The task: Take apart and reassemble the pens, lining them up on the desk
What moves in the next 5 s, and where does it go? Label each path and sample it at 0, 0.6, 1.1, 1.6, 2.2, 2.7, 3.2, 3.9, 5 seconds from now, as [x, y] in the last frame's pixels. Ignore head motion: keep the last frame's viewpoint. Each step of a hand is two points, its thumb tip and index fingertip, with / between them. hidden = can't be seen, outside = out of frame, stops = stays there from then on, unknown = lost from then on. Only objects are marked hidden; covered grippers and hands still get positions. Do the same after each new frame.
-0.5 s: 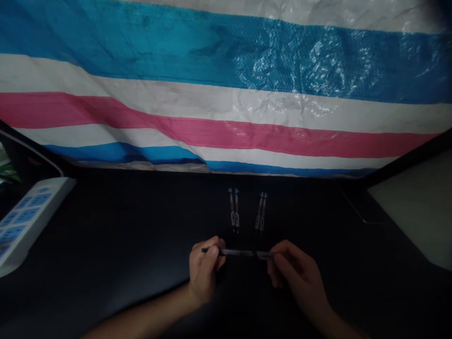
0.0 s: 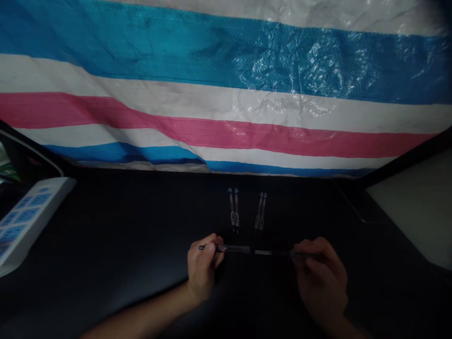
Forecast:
clear retractable pen: [242, 250] [240, 250] [240, 253] [240, 253] [239, 255] [241, 252] [240, 239] [230, 236] [227, 233]
left hand: [212, 241]/[214, 263] [214, 240]/[214, 264] [214, 243]/[215, 264] [215, 240]/[215, 263] [215, 239]/[214, 262] [219, 240]/[215, 261] [240, 240]/[236, 235] [234, 223]/[226, 200] [230, 220]/[220, 199]
right hand: [305, 257]/[308, 256] [276, 257]/[272, 253] [272, 263]/[265, 261] [270, 264]/[263, 261] [267, 263]/[263, 281] [269, 254]/[284, 288] [259, 250]/[256, 268] [259, 247]/[253, 262] [257, 248]/[252, 263]

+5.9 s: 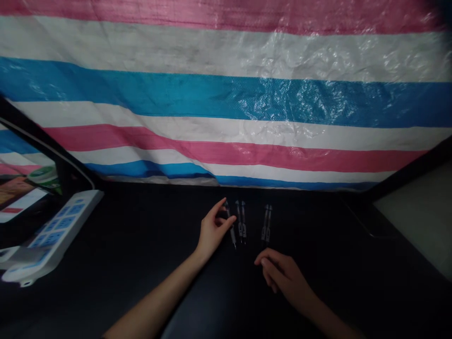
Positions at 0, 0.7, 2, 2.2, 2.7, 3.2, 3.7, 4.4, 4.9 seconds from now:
clear retractable pen: [265, 223] [265, 223] [270, 250] [265, 258] [254, 262] [253, 265] [250, 264] stops
left hand: [234, 216]/[226, 199] [234, 229]/[235, 215] [258, 260]/[262, 273] [250, 263]/[253, 279] [230, 257]/[232, 277] [228, 258]/[229, 283] [225, 258]/[228, 280] [224, 257]/[227, 280] [223, 254]/[227, 276]
right hand: [261, 257]/[255, 267] [271, 249]/[253, 237] [303, 241]/[304, 246] [300, 245]/[302, 252] [279, 260]/[274, 280] [282, 270]/[272, 264] [285, 268]/[280, 281] [282, 266]/[281, 287] [280, 263]/[279, 274]

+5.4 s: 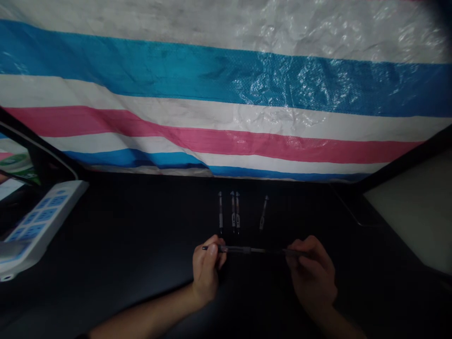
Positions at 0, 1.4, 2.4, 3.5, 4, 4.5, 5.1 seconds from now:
clear retractable pen: [244, 250] [241, 256] [241, 259] [219, 232] [209, 232] [208, 227] [210, 213]
left hand: [214, 242]/[218, 264] [217, 240]/[220, 264] [219, 240]/[220, 265] [223, 215]/[216, 198] [216, 210]/[210, 196] [216, 208]/[210, 195] [212, 203]/[203, 187]
right hand: [297, 256]/[301, 256] [266, 263]/[264, 272] [267, 263]/[264, 273] [256, 261]/[247, 265] [253, 262]/[246, 266] [252, 261]/[245, 264] [254, 258]/[246, 262]

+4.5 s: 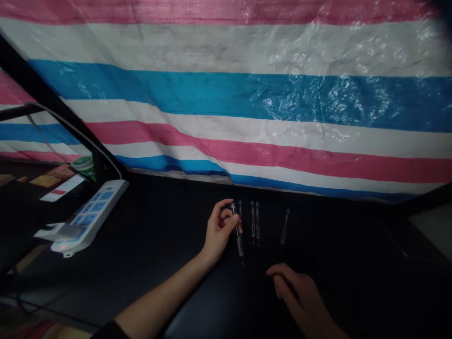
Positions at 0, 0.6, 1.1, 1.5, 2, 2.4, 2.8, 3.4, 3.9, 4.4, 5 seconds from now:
clear retractable pen: [238, 234] [234, 220] [246, 222] [249, 220] stops
clear retractable pen: [285, 228] [285, 228] [285, 228] [285, 228] [285, 228] [284, 231] [295, 257] [271, 266] [265, 270] [262, 267] [261, 265]
left hand: [239, 215]/[233, 202] [234, 210]/[225, 193] [241, 223]/[234, 202] [242, 226]/[240, 206] [252, 242]/[257, 225] [270, 284]/[284, 281] [275, 274]/[281, 279] [249, 256]/[259, 281] [246, 255]/[254, 282] [240, 257]/[254, 279] [238, 255]/[254, 275]
right hand: [274, 276]/[266, 278] [275, 273]/[266, 276] [279, 269]/[269, 271] [283, 265]/[274, 267] [296, 252]/[279, 237] [286, 257]/[273, 253] [303, 265]/[308, 268] [302, 273]/[295, 272] [286, 280]/[285, 279] [298, 278]/[286, 288] [298, 273]/[289, 284]

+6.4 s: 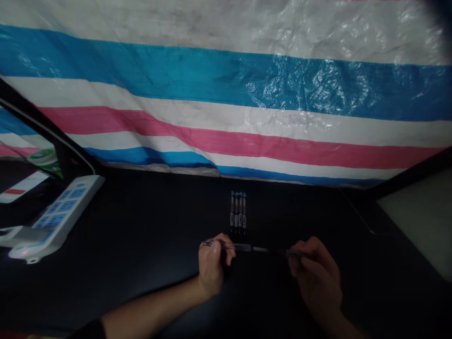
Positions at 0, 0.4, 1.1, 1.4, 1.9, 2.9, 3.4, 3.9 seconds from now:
clear retractable pen: [244, 248] [241, 252] [244, 257] [244, 256] [244, 257] [238, 232] [231, 225] [229, 223]
left hand: [216, 241]/[235, 256] [217, 243]/[236, 259] [221, 245]/[239, 262] [221, 244]/[239, 261] [222, 246]/[239, 264] [236, 224]/[228, 199] [234, 214]/[226, 194] [231, 211]/[222, 196]
right hand: [302, 255]/[304, 258] [276, 264]/[275, 258] [274, 269]/[267, 267] [270, 267]/[266, 262] [272, 270]/[265, 265] [260, 259]/[254, 262] stops

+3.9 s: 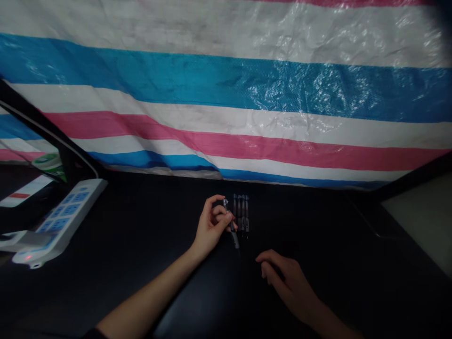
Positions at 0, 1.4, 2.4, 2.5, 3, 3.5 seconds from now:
clear retractable pen: [239, 215] [239, 215] [239, 215] [239, 215] [238, 214] [247, 220]
clear retractable pen: [243, 216] [243, 216] [243, 216] [243, 216] [244, 215] [256, 220]
clear retractable pen: [247, 217] [247, 217] [247, 217] [247, 217] [249, 216] [265, 222]
clear retractable pen: [235, 211] [235, 211] [235, 211] [235, 211] [234, 212] [244, 217]
clear retractable pen: [232, 226] [229, 223] [227, 210] [229, 211] [232, 216] hidden
left hand: [234, 214]/[224, 199] [230, 210]/[222, 196] [222, 209]/[221, 195] [221, 211]/[223, 197] [221, 225]/[238, 214] [237, 235]/[250, 226]
right hand: [263, 262]/[256, 266] [262, 263]/[254, 266] [263, 261]/[255, 261] [264, 261]/[256, 260] [269, 253]/[263, 248] [272, 246]/[265, 232]

